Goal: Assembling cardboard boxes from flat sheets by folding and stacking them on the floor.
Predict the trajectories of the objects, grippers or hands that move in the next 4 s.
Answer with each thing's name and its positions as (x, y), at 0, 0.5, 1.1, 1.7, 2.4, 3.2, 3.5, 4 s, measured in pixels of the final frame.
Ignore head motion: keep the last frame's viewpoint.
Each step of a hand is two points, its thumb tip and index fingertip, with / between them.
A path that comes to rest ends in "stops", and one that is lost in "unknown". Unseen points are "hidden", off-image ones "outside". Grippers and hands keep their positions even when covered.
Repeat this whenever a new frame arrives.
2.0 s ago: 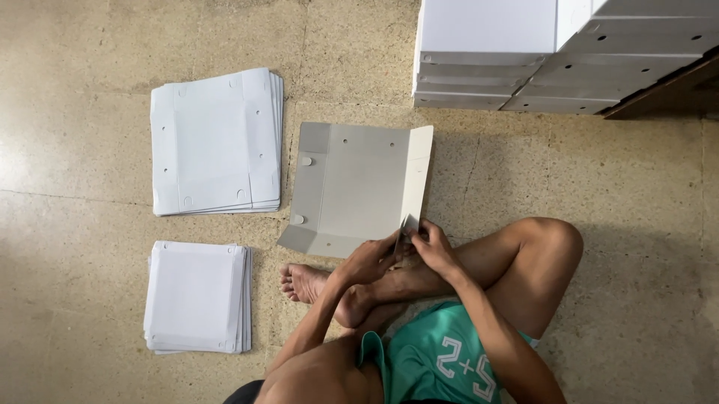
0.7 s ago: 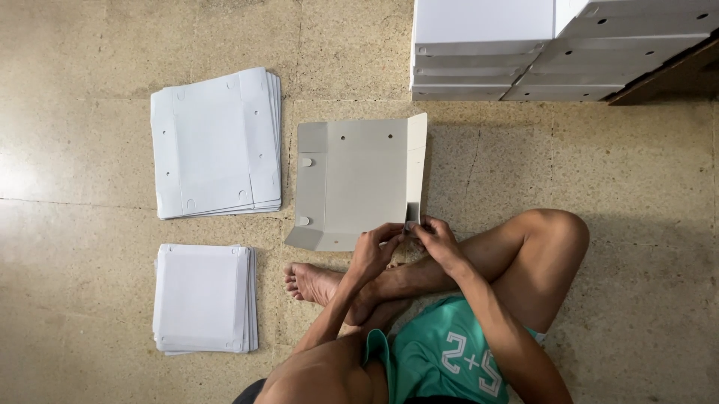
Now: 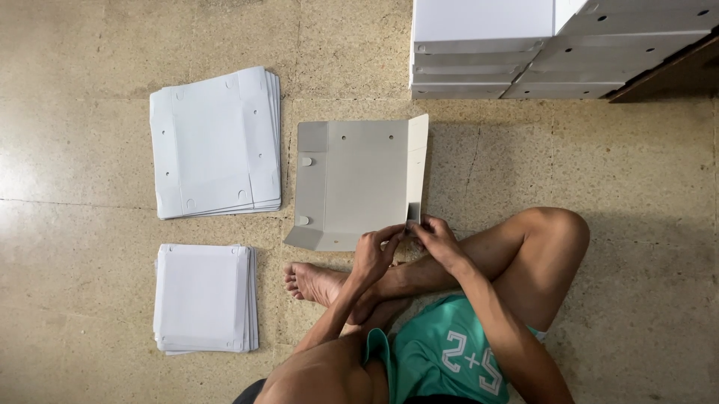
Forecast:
left hand: (399, 235)/(406, 225) (402, 238)/(406, 227) (407, 239)/(411, 229) (407, 248)/(405, 233) (421, 165)/(419, 153) (405, 149)/(407, 134) (413, 181)/(417, 170) (415, 198)/(423, 185)
right hand: (409, 223)/(412, 234) (417, 222)/(418, 232) (418, 224)/(419, 235) (410, 233)/(420, 244) (412, 237)/(423, 248) (411, 234)/(421, 252) (407, 220)/(419, 228) (437, 188)/(435, 200)

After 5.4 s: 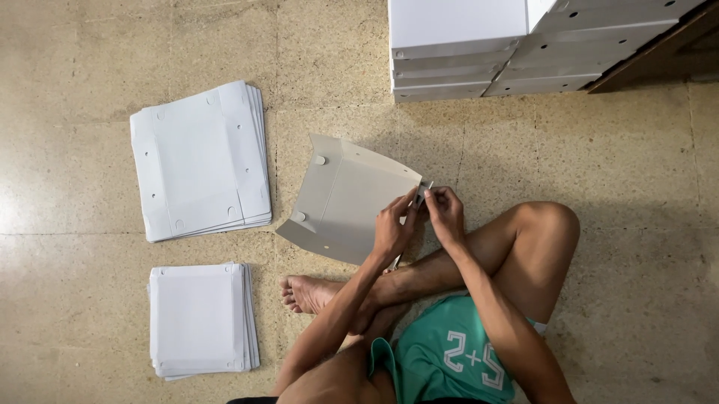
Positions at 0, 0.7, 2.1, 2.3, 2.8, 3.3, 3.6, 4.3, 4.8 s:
grey and white folding cardboard box: (353, 204) (356, 202) (377, 168) (366, 171) (362, 173) (364, 170) (367, 168) stops
left hand: (413, 206)/(416, 187) (421, 210)/(422, 194) (315, 230)/(330, 210) (353, 215)/(351, 199) (400, 243)/(394, 242) (367, 218)/(330, 206) (364, 211)/(323, 197) (350, 212)/(347, 209) (351, 214)/(349, 210)
right hand: (425, 191)/(426, 199) (430, 195)/(426, 197) (474, 183)/(479, 178) (437, 198)/(437, 192) (415, 217)/(409, 206) (409, 220)/(407, 218) (406, 224)/(407, 221) (459, 196)/(458, 164) (427, 205)/(430, 186)

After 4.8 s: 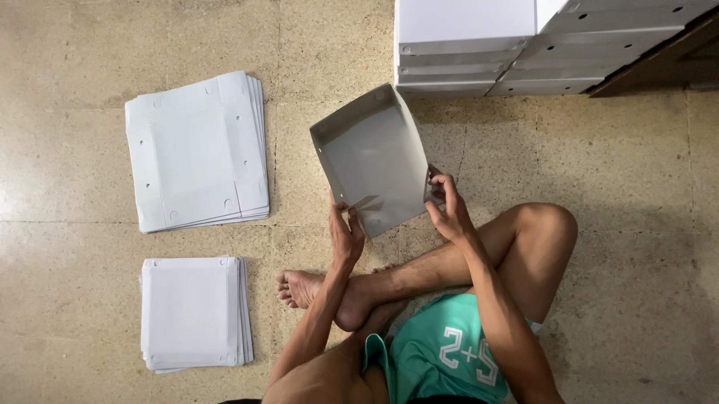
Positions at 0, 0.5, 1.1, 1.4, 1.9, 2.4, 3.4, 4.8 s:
grey and white folding cardboard box: (373, 160) (372, 163) (369, 168) (371, 168) (374, 162) (374, 163) (374, 162) (356, 193)
left hand: (352, 210)/(350, 206) (350, 213)/(348, 211) (340, 208)/(329, 201) (341, 195)/(323, 184) (351, 199)/(334, 168) (352, 209)/(341, 165) (349, 203)/(333, 172) (405, 236)/(406, 233)
right hand: (429, 203)/(433, 185) (416, 194)/(428, 152) (418, 170)/(420, 172) (416, 172)/(420, 160) (412, 175)/(414, 152) (410, 175)/(412, 152) (416, 173)/(420, 153) (422, 184)/(417, 143)

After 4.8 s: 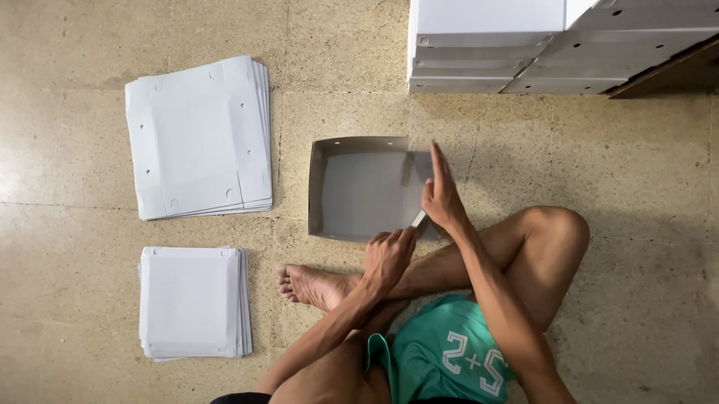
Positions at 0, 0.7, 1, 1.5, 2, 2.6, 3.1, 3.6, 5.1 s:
grey and white folding cardboard box: (363, 191) (364, 192) (361, 192) (359, 193) (355, 190) (352, 189) (359, 190) (373, 201) (364, 194)
left hand: (412, 237)/(413, 233) (430, 205)/(415, 160) (414, 193)/(416, 166) (402, 198)/(413, 172) (401, 192)/(411, 167) (402, 186)/(399, 157) (413, 194)/(417, 174) (425, 194)/(426, 175) (415, 215)/(415, 193)
right hand: (432, 183)/(429, 141) (439, 214)/(445, 199) (433, 211)/(438, 202) (425, 210)/(425, 200) (403, 228)/(404, 198) (399, 230)/(398, 215) (420, 198)/(432, 170) (433, 199)/(437, 175) (414, 236)/(420, 187)

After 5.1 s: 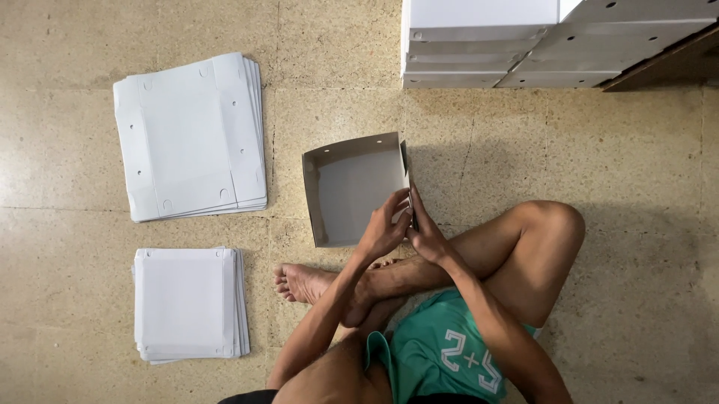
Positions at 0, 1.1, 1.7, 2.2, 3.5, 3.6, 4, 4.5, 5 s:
grey and white folding cardboard box: (357, 191) (351, 193) (348, 190) (346, 190) (350, 195) (352, 199) (354, 201) (354, 206) (354, 210)
left hand: (409, 211)/(409, 189) (403, 224)/(395, 221) (395, 226)/(394, 229) (399, 236)/(398, 224) (399, 245)/(390, 221) (391, 244)/(392, 222) (397, 211)/(393, 200) (404, 166)/(397, 161) (404, 176)/(401, 170)
right hand: (409, 231)/(414, 182) (409, 228)/(411, 237) (399, 223)/(402, 229) (399, 216)/(403, 224) (396, 230)/(407, 234) (398, 234)/(411, 244) (401, 236)/(411, 253) (398, 236)/(413, 249) (399, 241)/(415, 254)

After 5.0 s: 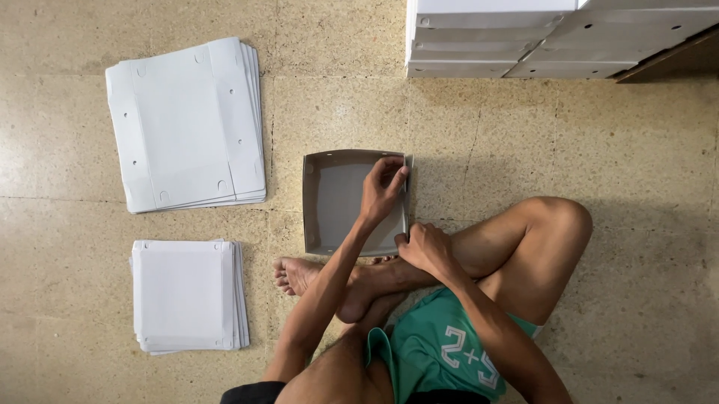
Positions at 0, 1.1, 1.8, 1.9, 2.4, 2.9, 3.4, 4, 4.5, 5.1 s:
left hand: (408, 169)/(404, 162) (398, 171)/(402, 168) (400, 173)/(402, 163) (401, 173)/(403, 163) (404, 175)/(405, 161) (400, 174)/(405, 164) (316, 162)/(304, 145) (313, 158)/(326, 157) (315, 160)/(327, 161) (312, 159)/(330, 162)
right hand: (401, 235)/(417, 248) (415, 166)/(415, 179) (409, 168)/(410, 179) (408, 168)/(409, 178) (410, 169)/(409, 173) (407, 168)/(409, 167) (414, 162)/(416, 147) (411, 158)/(395, 162) stops

